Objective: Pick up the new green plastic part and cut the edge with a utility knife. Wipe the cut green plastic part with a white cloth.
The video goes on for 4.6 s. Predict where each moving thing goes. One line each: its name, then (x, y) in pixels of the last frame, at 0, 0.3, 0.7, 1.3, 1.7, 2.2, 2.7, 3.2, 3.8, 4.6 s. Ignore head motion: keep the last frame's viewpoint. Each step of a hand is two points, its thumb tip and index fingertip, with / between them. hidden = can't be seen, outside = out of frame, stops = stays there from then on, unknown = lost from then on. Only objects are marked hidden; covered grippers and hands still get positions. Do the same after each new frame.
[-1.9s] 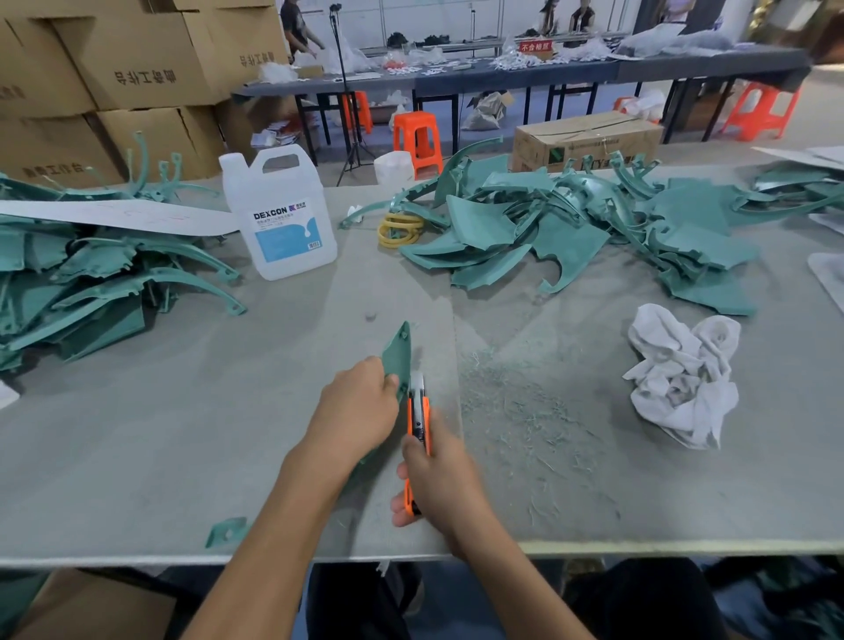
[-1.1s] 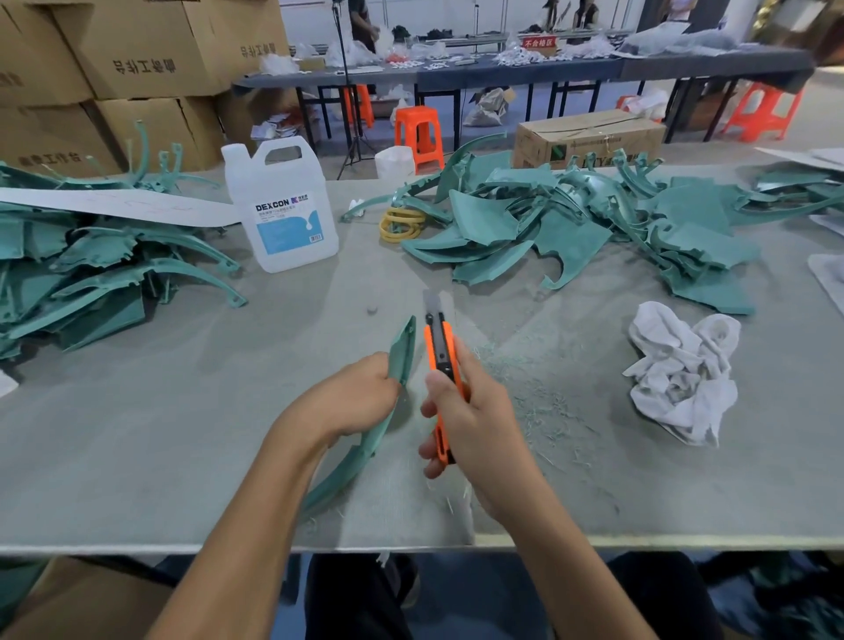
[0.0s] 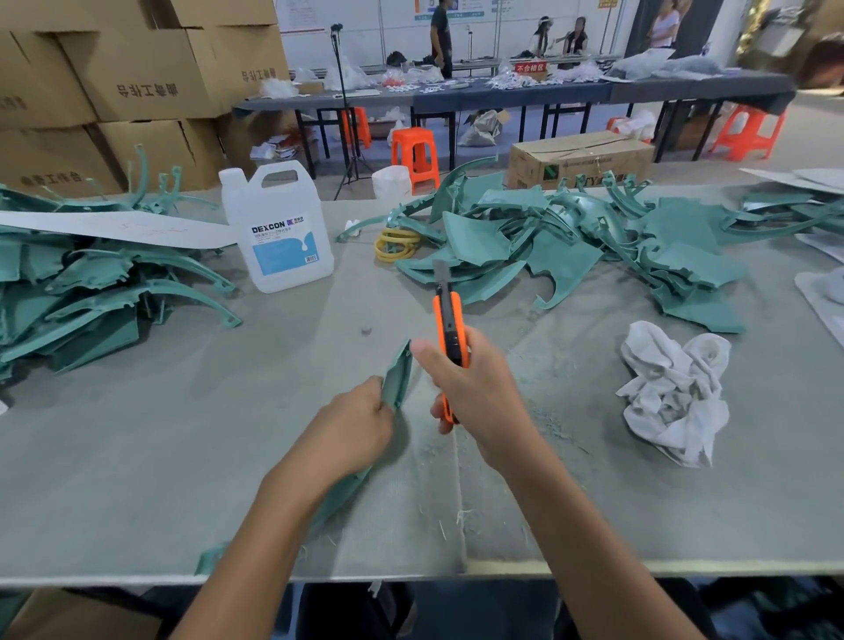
orange utility knife: (450, 337) (430, 360) (455, 365) (554, 438) stops
white cloth: (674, 391) (674, 391) (674, 391) (674, 391) (667, 376) (480, 363) (393, 386) (337, 395) (401, 339) (436, 338)
green plastic part with thin arm: (376, 429) (371, 432) (374, 432) (428, 411) (423, 452) (413, 453) (407, 415) (382, 380) (409, 436) (412, 425)
left hand: (383, 401)/(389, 411) (375, 401)/(374, 425) (379, 399)/(368, 424) (422, 417)/(441, 388) (399, 464)/(406, 457) (355, 443)/(354, 462) (414, 394)/(420, 389) (352, 376)/(427, 359) (379, 415)/(414, 390) (403, 393)/(364, 371)
right hand: (417, 338)/(436, 357) (449, 375)/(444, 388) (463, 373)/(474, 397) (565, 406)/(577, 390) (648, 394)/(665, 367) (498, 356)/(498, 364) (416, 401)/(412, 377) (384, 362)/(396, 369) (429, 319)/(435, 339) (431, 364)/(441, 366)

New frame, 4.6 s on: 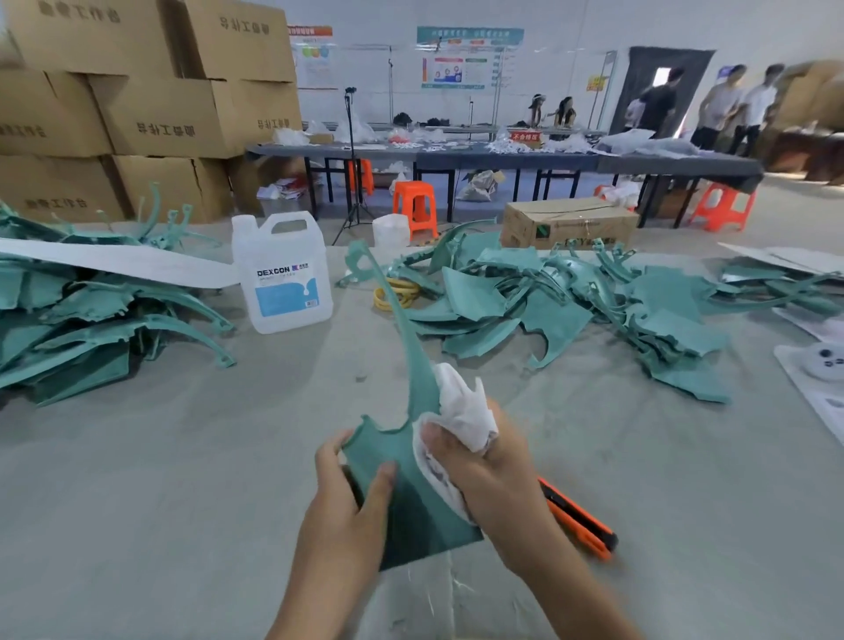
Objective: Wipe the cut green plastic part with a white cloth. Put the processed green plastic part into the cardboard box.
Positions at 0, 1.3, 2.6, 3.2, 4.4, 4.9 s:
white cloth: (455, 425) (445, 422) (510, 324) (343, 466) hidden hidden
green plastic part with thin arm: (406, 486) (413, 499) (386, 525) (380, 429) hidden hidden
left hand: (399, 452)/(361, 426) (441, 447)/(442, 425) (419, 504)/(422, 442) (341, 377)/(365, 401) unknown
right hand: (429, 424)/(439, 426) (441, 406)/(417, 398) (521, 293)/(501, 312) (346, 519)/(345, 458) unknown

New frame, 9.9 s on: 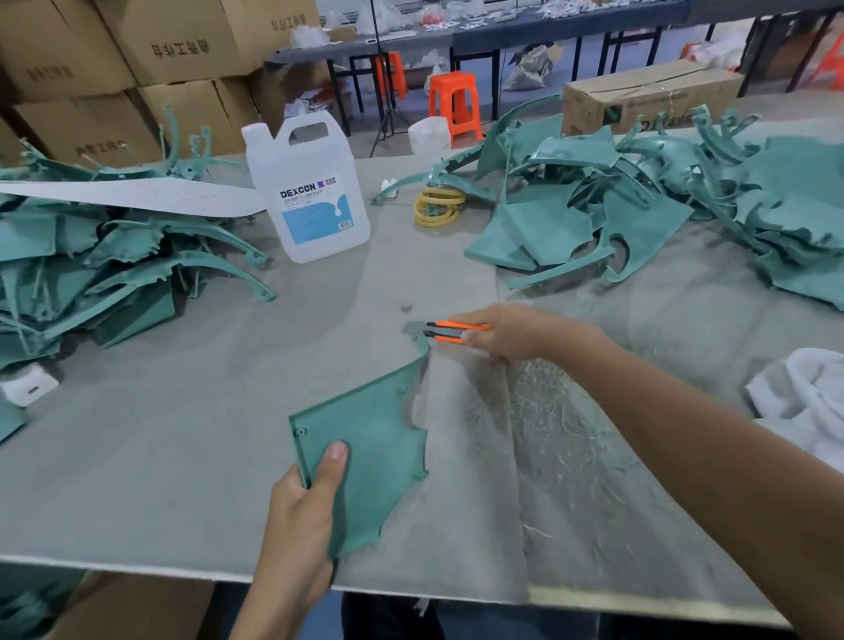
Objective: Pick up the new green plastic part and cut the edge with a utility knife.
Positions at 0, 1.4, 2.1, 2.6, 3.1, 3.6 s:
orange utility knife: (462, 331) (392, 391) (449, 332) (406, 336) (373, 354) (480, 333)
green plastic part with thin arm: (365, 449) (351, 454) (331, 446) (329, 444) (337, 445) (327, 447)
left hand: (340, 448)/(357, 446) (324, 442)/(342, 441) (297, 446)/(314, 435) (303, 445)/(321, 435) (308, 443)/(326, 438) (303, 447)/(245, 440)
right hand: (462, 330)/(446, 314) (409, 396)/(384, 355) (452, 327)/(433, 320) (417, 334)/(394, 314) (389, 353)/(358, 314) (484, 337)/(484, 327)

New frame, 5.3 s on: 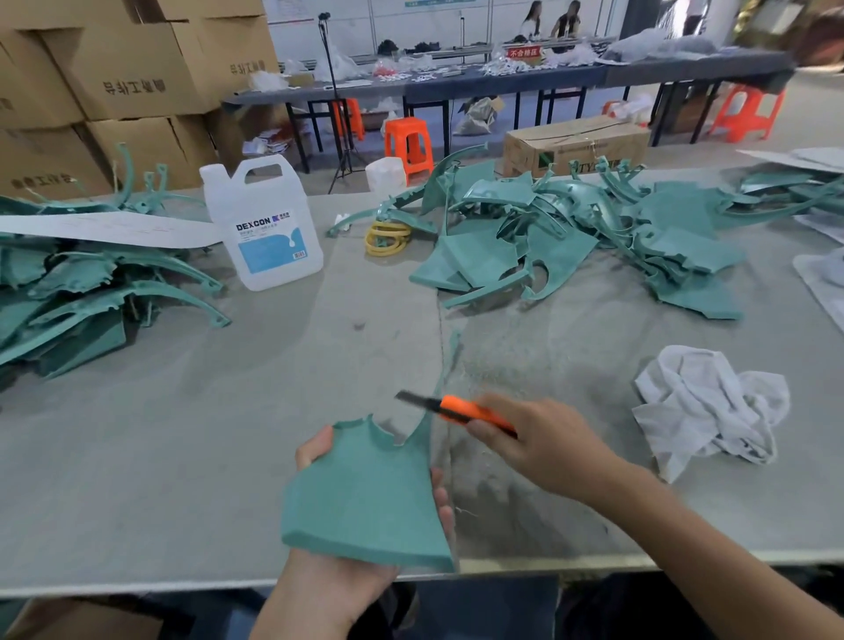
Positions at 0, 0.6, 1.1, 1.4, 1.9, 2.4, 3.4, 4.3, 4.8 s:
orange utility knife: hidden hidden hidden hidden hidden hidden (505, 421) (492, 413) (478, 414)

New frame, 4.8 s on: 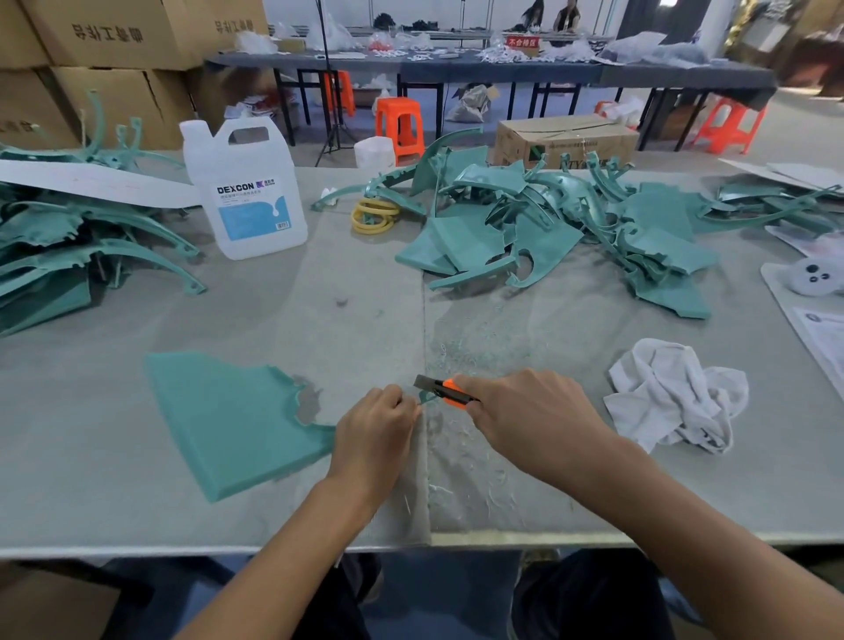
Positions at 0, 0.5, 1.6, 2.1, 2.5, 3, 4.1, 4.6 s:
orange utility knife: (458, 393) (468, 379) (516, 296) (474, 409) (463, 409) (467, 402) (437, 406) (461, 400)
green plastic part with thin arm: (231, 422) (233, 423) (371, 432) (428, 417) (421, 415) (422, 417) (418, 437) (427, 433)
left hand: (398, 433)/(396, 435) (394, 441)/(394, 440) (361, 420)/(359, 394) (424, 420)/(397, 389) (423, 421)/(396, 390) (421, 420)/(395, 388) (429, 416)/(383, 406) (428, 419)/(385, 406)
right hand: (471, 390)/(458, 383) (480, 377)/(462, 366) (505, 317)/(527, 343) (478, 425)/(464, 379) (467, 428)/(454, 380) (471, 419)/(460, 373) (437, 419)/(438, 378) (463, 415)/(459, 373)

